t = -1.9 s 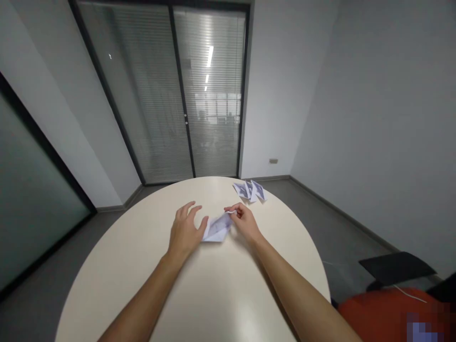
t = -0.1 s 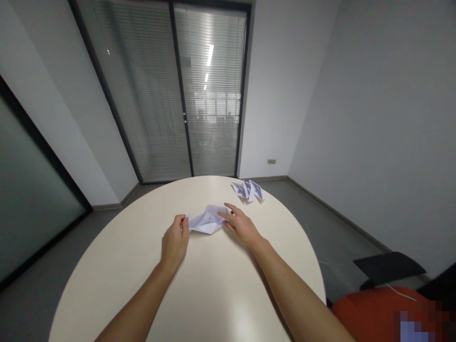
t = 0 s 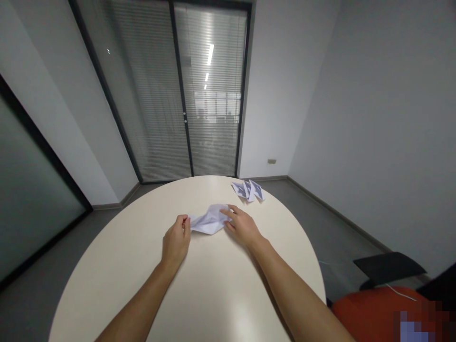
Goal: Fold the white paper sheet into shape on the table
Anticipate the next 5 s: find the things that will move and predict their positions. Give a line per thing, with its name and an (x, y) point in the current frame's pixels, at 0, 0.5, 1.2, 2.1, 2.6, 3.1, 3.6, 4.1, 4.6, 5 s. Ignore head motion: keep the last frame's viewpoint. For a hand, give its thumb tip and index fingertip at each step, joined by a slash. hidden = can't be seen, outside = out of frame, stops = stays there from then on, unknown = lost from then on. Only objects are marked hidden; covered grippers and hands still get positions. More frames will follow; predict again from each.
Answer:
white origami paper sheet: (210, 220) (209, 220) (204, 217) (211, 225) (207, 222) (204, 237) (206, 240) stops
white origami paper sheet: (239, 191) (239, 191) (239, 191) (239, 191) (239, 191) (239, 191) (239, 191) (237, 190) (227, 209) (230, 207)
left hand: (187, 220)/(189, 220) (185, 219)/(185, 219) (180, 219)/(179, 219) (189, 219)/(189, 220) (179, 218)/(179, 217) (166, 217)/(158, 210) (209, 246)/(205, 230) (209, 246)/(205, 230) (207, 235)/(201, 222) (205, 239)/(204, 224)
right hand: (227, 221)/(221, 211) (232, 216)/(228, 212) (231, 211)/(230, 212) (226, 219)/(229, 215) (228, 220)/(224, 208) (227, 227)/(225, 209) (244, 212)/(242, 201) (243, 210)/(244, 197) (240, 204)/(238, 200) (248, 213)/(239, 209)

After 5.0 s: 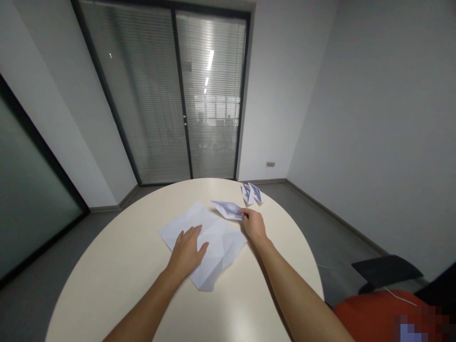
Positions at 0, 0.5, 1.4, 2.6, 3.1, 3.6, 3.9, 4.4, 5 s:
white origami paper sheet: (228, 211) (202, 224) (209, 228) (207, 226) (205, 224) (206, 222) (206, 223) (206, 224) (218, 230)
left hand: (204, 242)/(202, 228) (196, 223)/(188, 212) (193, 226)/(178, 209) (189, 221)/(186, 223) (186, 221)/(185, 225) (186, 221)/(184, 223) (187, 219)/(185, 222) (184, 217)/(182, 220) (197, 226)/(195, 230)
right hand: (246, 216)/(237, 213) (214, 234)/(208, 219) (226, 212)/(224, 215) (226, 222)/(221, 217) (228, 213)/(228, 215) (241, 206)/(242, 210) (234, 210)/(239, 213) (230, 221)/(231, 208) (234, 207)/(231, 209)

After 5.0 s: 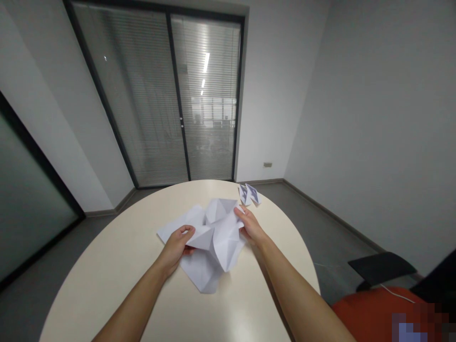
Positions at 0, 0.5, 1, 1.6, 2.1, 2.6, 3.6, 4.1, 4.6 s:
white origami paper sheet: (219, 233) (212, 215) (211, 220) (208, 216) (206, 244) (205, 245) (207, 259) (196, 248) (196, 248)
white origami paper sheet: (244, 196) (244, 196) (244, 196) (244, 196) (244, 196) (244, 196) (244, 196) (240, 190) (187, 208)
left hand: (198, 229)/(195, 233) (185, 219)/(181, 220) (187, 220)/(187, 218) (170, 217)/(169, 216) (172, 229)/(164, 216) (171, 231)/(172, 219) (198, 242)/(196, 229) (191, 235)/(185, 225) (184, 219)/(170, 212)
right hand: (234, 209)/(231, 211) (241, 203)/(237, 204) (227, 217)/(222, 210) (229, 219)/(226, 214) (231, 238)/(231, 246) (234, 240)/(231, 221) (212, 248)/(211, 249) (248, 206)/(245, 204) (210, 217)/(206, 218)

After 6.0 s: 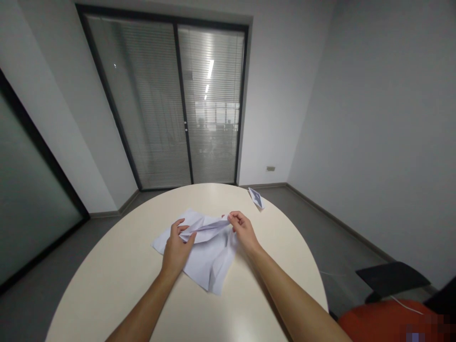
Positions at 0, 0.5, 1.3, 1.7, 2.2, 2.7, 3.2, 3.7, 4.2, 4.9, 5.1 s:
white origami paper sheet: (205, 230) (216, 229) (206, 230) (204, 228) (208, 229) (209, 230) (211, 245) (200, 233) (203, 247) (199, 254) (199, 254)
left hand: (194, 232)/(184, 221) (204, 240)/(202, 234) (188, 227)/(187, 230) (183, 224)/(181, 227) (189, 225)/(188, 227) (186, 224)/(186, 225) (196, 229)/(198, 232) (158, 223)/(158, 225) (165, 232)/(165, 227) (196, 238)/(198, 229) (196, 237)/(199, 228)
right hand: (228, 216)/(227, 220) (239, 209)/(238, 212) (227, 226)/(223, 224) (238, 212)/(238, 214) (234, 219)/(241, 217) (234, 223)/(238, 209) (234, 214)/(227, 211) (227, 217)/(226, 209) (231, 233)/(232, 217) (256, 211)/(257, 206) (257, 207)/(256, 208)

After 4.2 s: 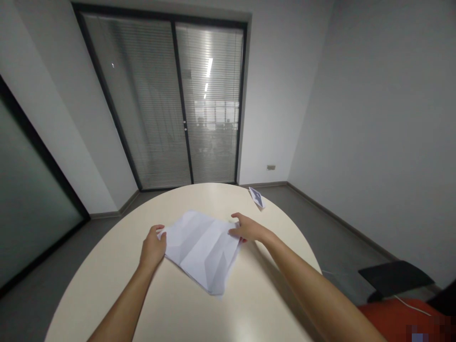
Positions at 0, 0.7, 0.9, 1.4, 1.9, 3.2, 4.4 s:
white origami paper sheet: (202, 248) (196, 256) stops
white origami paper sheet: (256, 198) (256, 198) (249, 198) (198, 223) (203, 230) (211, 229) (204, 228)
left hand: (164, 232)/(164, 227) (195, 238)/(198, 228) (196, 237)/(198, 227) (193, 228)/(174, 211) (199, 234)/(186, 214) (196, 232)/(196, 234) (188, 229)/(187, 228)
right hand: (231, 232)/(232, 217) (257, 210)/(257, 205) (258, 206)/(257, 207) (220, 220)/(216, 211) (223, 229)/(220, 220) (238, 210)/(239, 211) (229, 225)/(221, 220)

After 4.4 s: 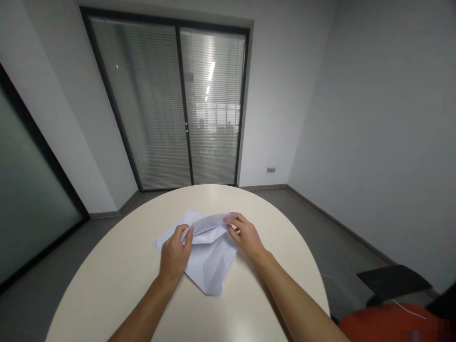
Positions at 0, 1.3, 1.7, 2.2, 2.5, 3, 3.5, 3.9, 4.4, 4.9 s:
white origami paper sheet: (208, 229) (200, 217) (209, 229) (217, 230) (216, 229) (219, 240) (222, 225) (206, 229) (203, 248) (201, 244)
left hand: (191, 230)/(189, 229) (185, 223)/(182, 224) (190, 226)/(187, 226) (203, 232)/(203, 231) (198, 231)/(199, 227) (205, 236)/(206, 232) unknown
right hand: (230, 227)/(223, 222) (230, 219)/(236, 220) (220, 228)/(232, 213) (226, 220)/(223, 216) (234, 214)/(227, 211) (236, 218)/(230, 209) (242, 214)/(229, 208) (236, 217)/(235, 205) (234, 231)/(235, 226) (234, 240)/(229, 230)

